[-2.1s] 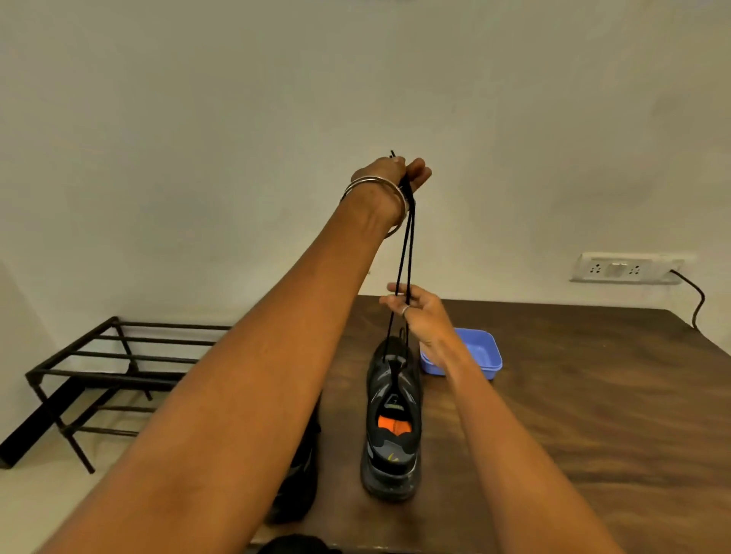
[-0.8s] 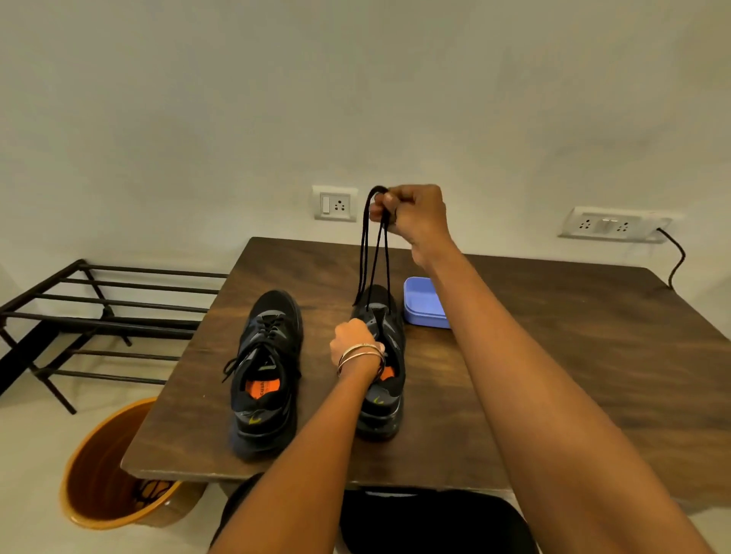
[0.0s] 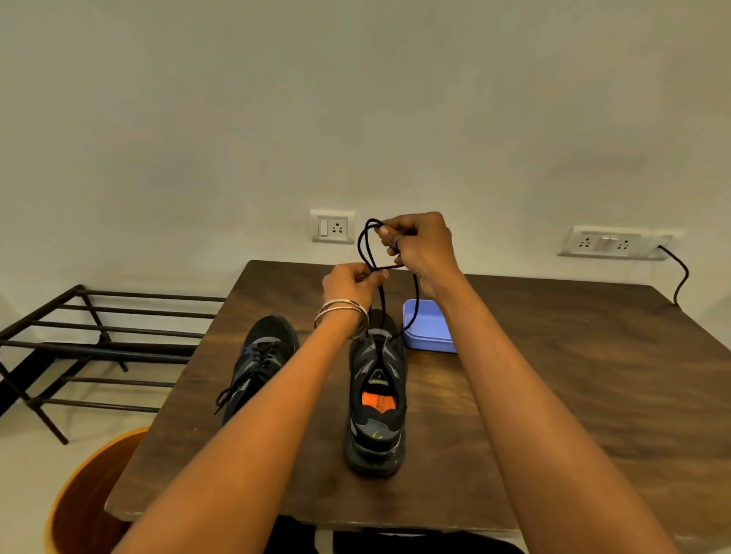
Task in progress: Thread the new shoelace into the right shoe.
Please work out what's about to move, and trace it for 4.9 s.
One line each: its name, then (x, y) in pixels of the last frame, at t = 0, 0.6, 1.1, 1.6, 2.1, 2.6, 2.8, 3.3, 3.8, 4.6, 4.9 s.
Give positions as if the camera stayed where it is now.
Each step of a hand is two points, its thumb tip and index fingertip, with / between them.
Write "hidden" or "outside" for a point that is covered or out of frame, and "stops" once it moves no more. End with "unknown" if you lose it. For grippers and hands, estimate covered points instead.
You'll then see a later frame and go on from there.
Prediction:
black shoelace: (379, 260) (427, 369) (436, 314) (422, 387) (406, 367) (376, 349) (376, 348) (373, 345) (376, 344) (361, 315) (347, 341)
left hand: (385, 270)/(377, 284) (339, 314)/(325, 286) (373, 302)/(377, 315) (369, 325)/(379, 319) (386, 351)/(369, 349) (368, 342)/(365, 335) (368, 344)/(365, 335) (372, 352)/(369, 339) (371, 341)/(369, 344) (322, 265)/(331, 272) (353, 292)/(357, 295)
right hand: (385, 231)/(381, 229) (439, 313)/(428, 311) (490, 320)/(486, 322) (404, 332)/(408, 316) (391, 338)/(388, 338) (382, 347)/(375, 351) (378, 344)/(374, 348) (378, 341)/(374, 347) (376, 344)/(370, 344) (375, 352)/(379, 344) (375, 349)/(383, 341)

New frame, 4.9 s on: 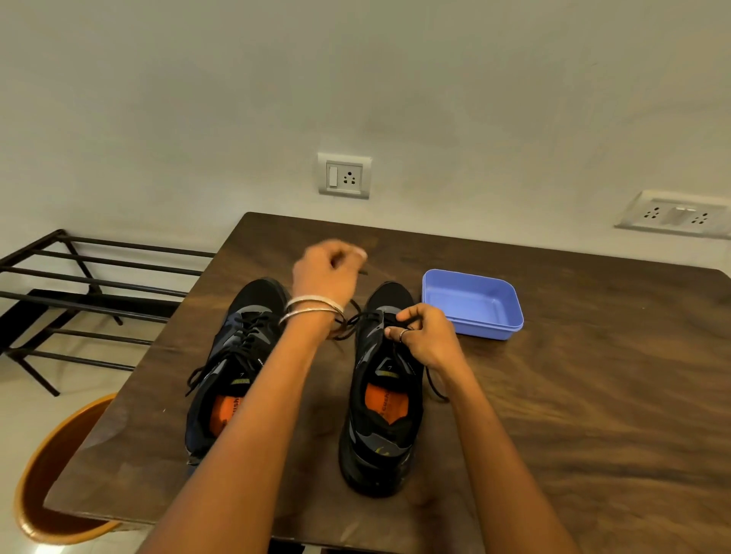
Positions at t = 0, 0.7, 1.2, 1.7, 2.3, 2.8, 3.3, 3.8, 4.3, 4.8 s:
black shoelace: (352, 320) (379, 315) (357, 322) (362, 318) (352, 312) (344, 319) (401, 274) (398, 282) (381, 310) (372, 320)
left hand: (363, 257)/(368, 260) (372, 282)/(387, 280) (377, 275)/(382, 280) (364, 289)/(370, 298) (343, 318)/(351, 326) (352, 305)/(356, 320) (411, 237)/(428, 244) (325, 259)/(340, 269) (381, 257)/(395, 255) (387, 291)/(396, 277)
right hand: (386, 329)/(397, 319) (388, 340)/(403, 315) (384, 342)/(416, 292) (385, 344)/(425, 288) (391, 338)/(425, 295) (396, 335)/(417, 298) (439, 254)/(422, 249) (497, 296)/(493, 277) (391, 299)/(393, 275) (420, 299)/(418, 295)

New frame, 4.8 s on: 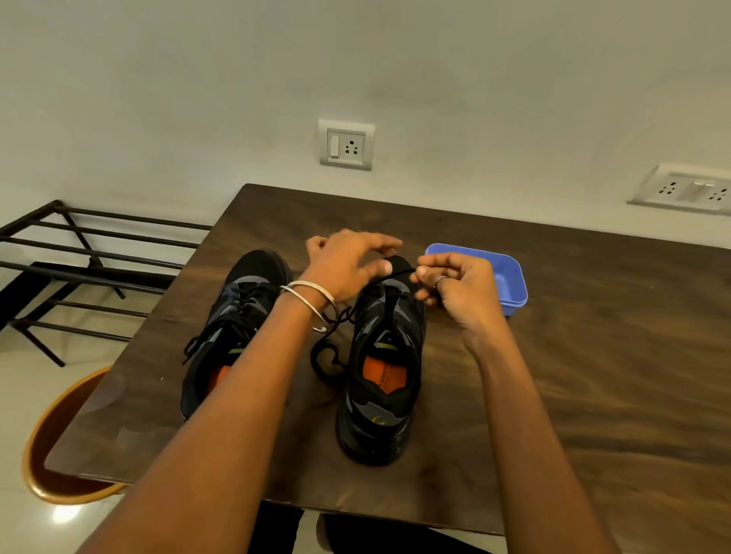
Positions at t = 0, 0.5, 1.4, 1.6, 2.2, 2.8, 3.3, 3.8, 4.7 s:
black shoelace: (371, 291) (376, 271) (394, 302) (396, 301) (396, 303) (399, 304) (400, 307) (408, 300) (417, 297)
left hand: (387, 261)/(398, 247) (336, 259)/(339, 249) (388, 294)/(388, 297) (389, 295)/(386, 298) (389, 303)/(396, 308) (389, 301)/(396, 302) (388, 296)/(378, 302) (393, 300)/(390, 302) (400, 341)/(374, 255)
right hand: (421, 270)/(419, 266) (441, 281)/(435, 277) (388, 344)/(401, 323) (409, 337)/(409, 322) (406, 342)/(396, 326) (401, 343)/(394, 330) (409, 345)/(395, 329) (411, 303)/(409, 312) (447, 234)/(443, 243)

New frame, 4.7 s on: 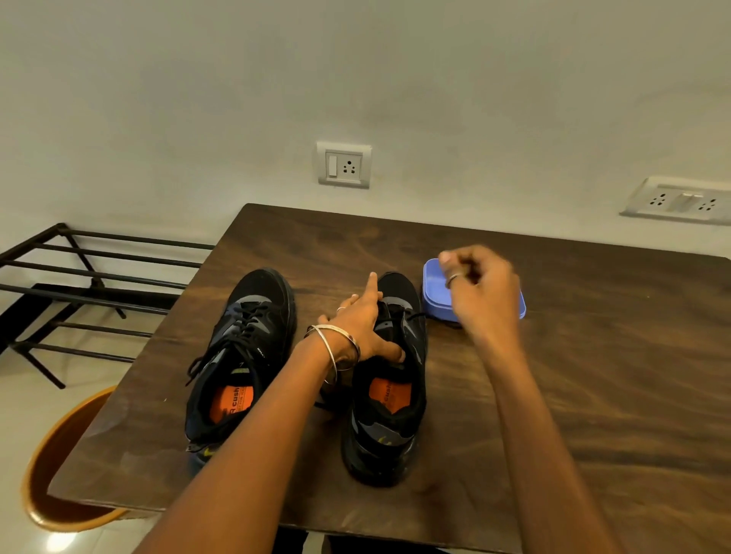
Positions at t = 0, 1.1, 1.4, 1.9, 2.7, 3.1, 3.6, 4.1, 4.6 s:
black shoelace: (418, 314) (409, 320) (445, 296) (431, 316) (386, 320) (381, 319) stops
left hand: (402, 358)/(374, 273) (407, 349)/(365, 266) (406, 350)/(366, 268) (401, 350)/(379, 321) (385, 338)/(380, 319) (370, 319)/(375, 316) (375, 320)/(375, 315) (376, 321)/(374, 316) (370, 296)/(368, 303)
right hand: (445, 252)/(442, 261) (416, 313)/(415, 322) (486, 256)/(476, 267) (453, 303)/(450, 287) (393, 320)/(397, 309) (390, 330)/(390, 310) (395, 324)/(401, 311) (402, 319)/(405, 291) (375, 335)/(400, 296)

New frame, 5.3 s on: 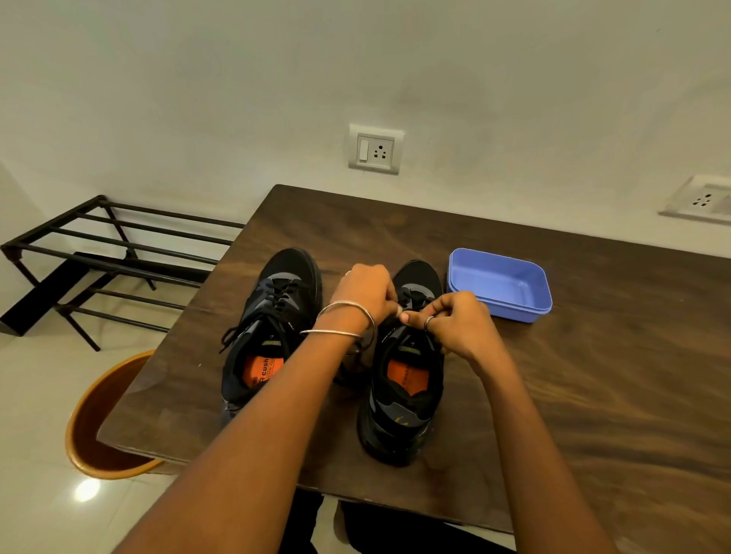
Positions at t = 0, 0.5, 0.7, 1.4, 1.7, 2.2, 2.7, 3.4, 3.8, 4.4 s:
black shoelace: (403, 304) (403, 267) (414, 305) (373, 313) (387, 308) (382, 296) (376, 308) (422, 251) (434, 289) (410, 295)
left hand: (398, 304)/(394, 303) (383, 184)/(393, 184) (412, 296)/(410, 290) (389, 277)/(394, 285) (384, 313)/(386, 310) (374, 273)/(376, 284) (392, 281)/(391, 275) (372, 237)/(378, 241) (421, 263)/(427, 248) (393, 269)/(395, 244)
right hand: (397, 316)/(420, 324) (405, 320)/(426, 334) (404, 315)/(435, 332) (404, 317)/(430, 326) (404, 317)/(431, 327) (403, 316)/(433, 324) (402, 295)/(400, 293) (506, 225)/(480, 241) (447, 254)/(436, 275) (456, 285)/(458, 286)

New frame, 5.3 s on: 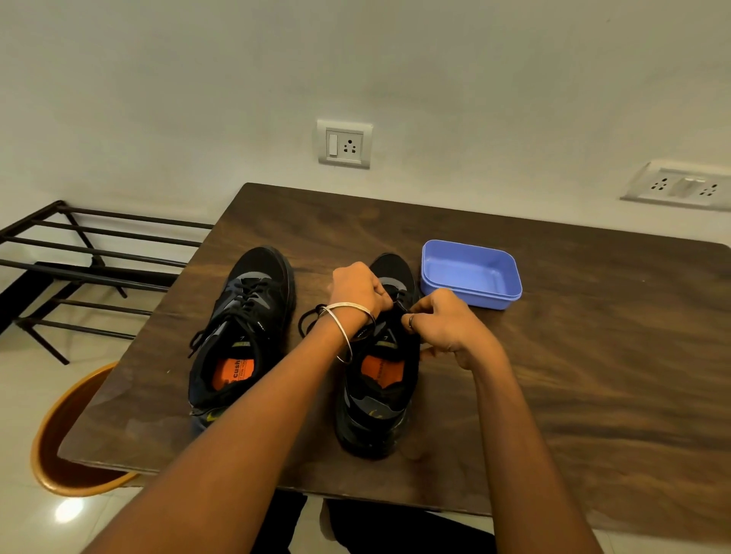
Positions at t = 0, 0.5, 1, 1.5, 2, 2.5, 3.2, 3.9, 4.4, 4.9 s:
black shoelace: (394, 306) (396, 307) (399, 300) (423, 281) (406, 304) (442, 275) (442, 271) (407, 302) (382, 305) (389, 305)
left hand: (385, 298)/(383, 300) (382, 303)/(389, 312) (388, 302)/(390, 311) (394, 329)/(387, 283) (392, 332)/(373, 262) (396, 335)/(377, 267) (387, 332)/(370, 273) (393, 335)/(376, 304) (372, 304)/(375, 293) (384, 296)/(377, 305)
right hand: (402, 321)/(405, 328) (397, 331)/(393, 331) (411, 298)/(405, 301) (467, 249)/(455, 257) (407, 315)/(414, 316) (483, 217)/(481, 219) (464, 259)/(464, 277) (410, 293)/(407, 295) (389, 303)/(386, 305) (391, 305)/(384, 303)

